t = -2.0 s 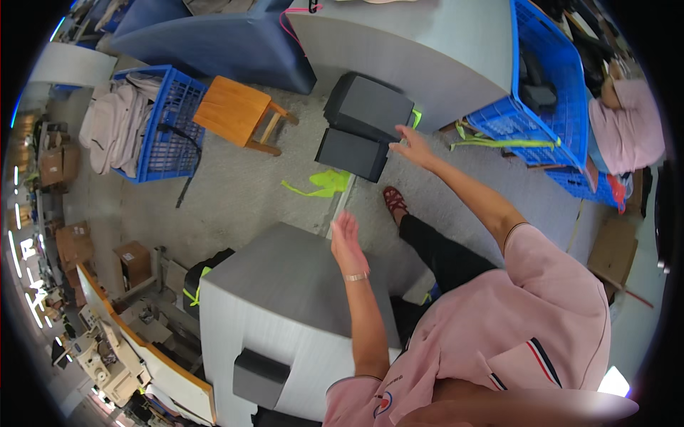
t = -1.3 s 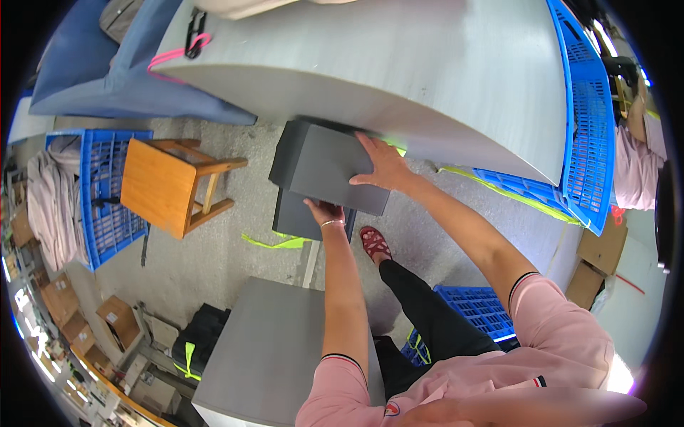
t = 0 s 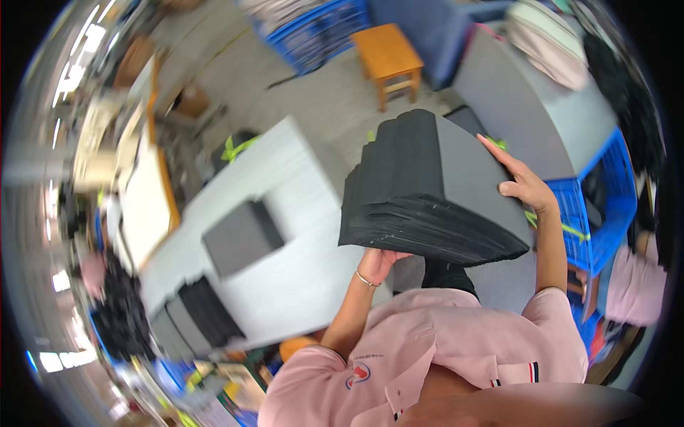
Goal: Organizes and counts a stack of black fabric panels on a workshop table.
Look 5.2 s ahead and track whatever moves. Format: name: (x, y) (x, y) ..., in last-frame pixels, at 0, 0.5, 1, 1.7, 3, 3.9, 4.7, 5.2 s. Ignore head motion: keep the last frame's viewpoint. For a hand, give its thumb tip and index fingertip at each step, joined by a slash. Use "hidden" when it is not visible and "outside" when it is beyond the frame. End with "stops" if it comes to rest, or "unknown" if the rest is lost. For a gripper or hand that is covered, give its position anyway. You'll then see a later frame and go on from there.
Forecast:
thick stack of black fabric panels: (433, 192) (306, 318) (280, 295) (285, 309) (288, 302) stops
left hand: (383, 233)/(400, 227) (314, 341)/(322, 332) (316, 312)/(324, 301) (226, 283)/(243, 267) (213, 286)/(236, 265) (269, 266)/(259, 251) stops
right hand: (498, 192)/(478, 141) (289, 273)/(288, 259) (262, 261)/(273, 250) (277, 274)/(282, 255) (300, 226)/(294, 233) (301, 264)/(295, 256) (293, 258)/(294, 255) (292, 258)/(291, 256)

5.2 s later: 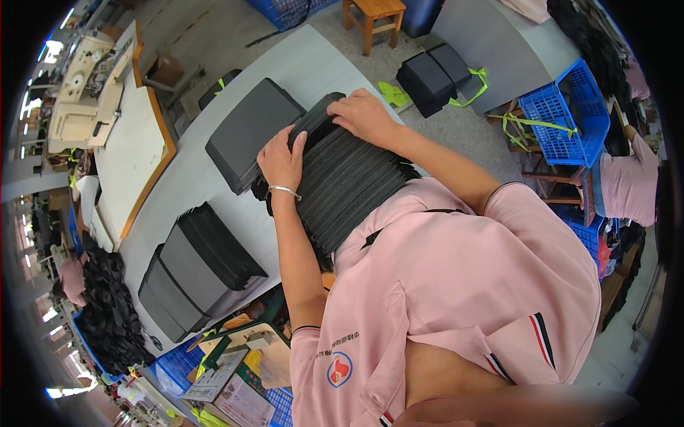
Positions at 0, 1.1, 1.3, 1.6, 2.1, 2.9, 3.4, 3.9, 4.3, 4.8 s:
left hand: (303, 135)/(291, 129) (314, 137)/(292, 127) (326, 140)/(300, 120) (324, 136)/(298, 119) (326, 137)/(301, 123) (338, 149)/(299, 122) unknown
right hand: (335, 122)/(336, 117) (359, 131)/(362, 127) (358, 133)/(364, 129) (352, 130)/(357, 125) (359, 124)/(360, 123) (374, 146)/(376, 139) (364, 143)/(363, 136) (365, 142)/(367, 137) (377, 137)/(376, 132) (419, 188)/(404, 178)

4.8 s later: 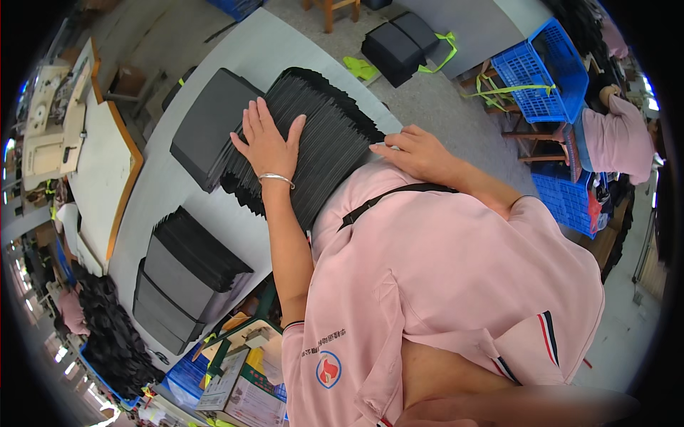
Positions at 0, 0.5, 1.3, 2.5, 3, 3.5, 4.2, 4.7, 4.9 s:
right hand: (396, 158)/(377, 149) (393, 158)/(377, 149) (387, 164)/(381, 158) (382, 161)/(371, 152) (379, 160)/(355, 145) (377, 161)/(363, 150) (369, 170)/(349, 139) stops

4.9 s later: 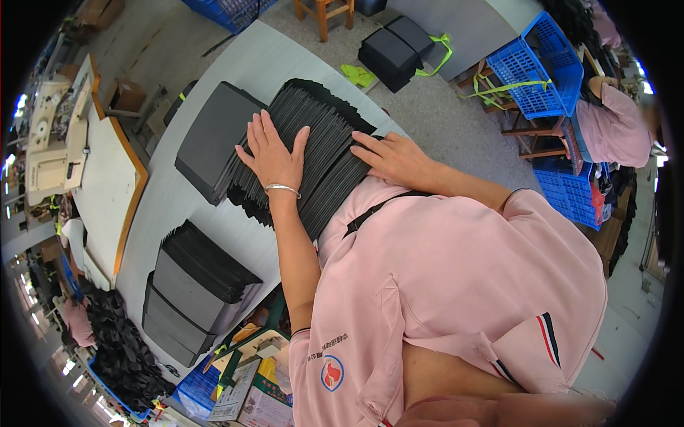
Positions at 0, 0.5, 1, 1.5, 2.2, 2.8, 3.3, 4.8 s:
right hand: (375, 173)/(355, 150) (373, 178)/(346, 141) (372, 175)/(353, 146) (371, 176)/(339, 137) (372, 175)/(348, 146) (371, 174)/(334, 129) (370, 171)/(343, 139) (343, 163)/(341, 138)

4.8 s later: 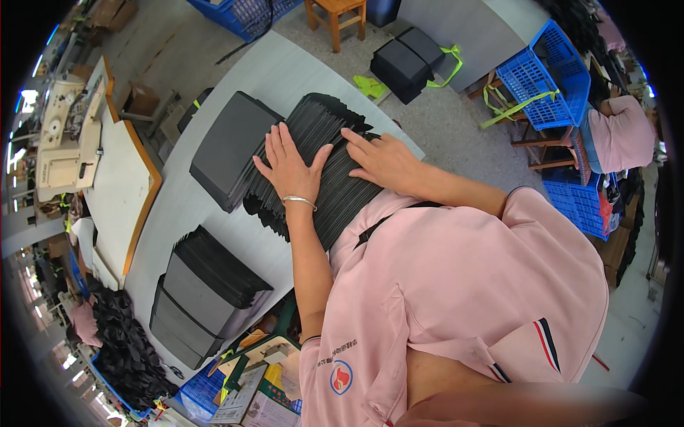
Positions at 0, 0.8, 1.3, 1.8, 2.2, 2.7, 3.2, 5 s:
right hand: (356, 175)/(355, 151) (346, 174)/(338, 139) (346, 171)/(337, 137) (345, 170)/(345, 147) (345, 170)/(344, 147) (339, 172)/(330, 129) (342, 173)/(331, 133) (347, 169)/(335, 137)

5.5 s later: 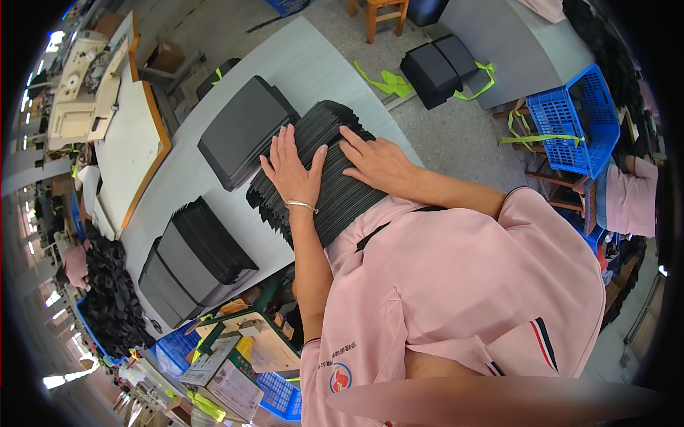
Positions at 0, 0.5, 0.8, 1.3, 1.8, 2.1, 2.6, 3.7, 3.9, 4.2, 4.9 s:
left hand: (324, 149)/(289, 127) (319, 147)/(289, 127) (317, 147)/(291, 129) (319, 149)/(291, 129) (321, 150)/(292, 130) (311, 148)/(291, 129) (311, 148)/(292, 129) (305, 148)/(292, 130) (305, 149)/(292, 131) (306, 149)/(292, 130) (292, 149)/(282, 124)
right hand: (350, 174)/(345, 146) (350, 175)/(345, 146) (350, 174)/(346, 146) (350, 174)/(345, 142) (343, 171)/(342, 130) (344, 170)/(344, 135) (345, 170)/(345, 136) (340, 168)/(338, 133) (339, 168)/(338, 134) (339, 168)/(338, 133) (334, 169)/(332, 130)

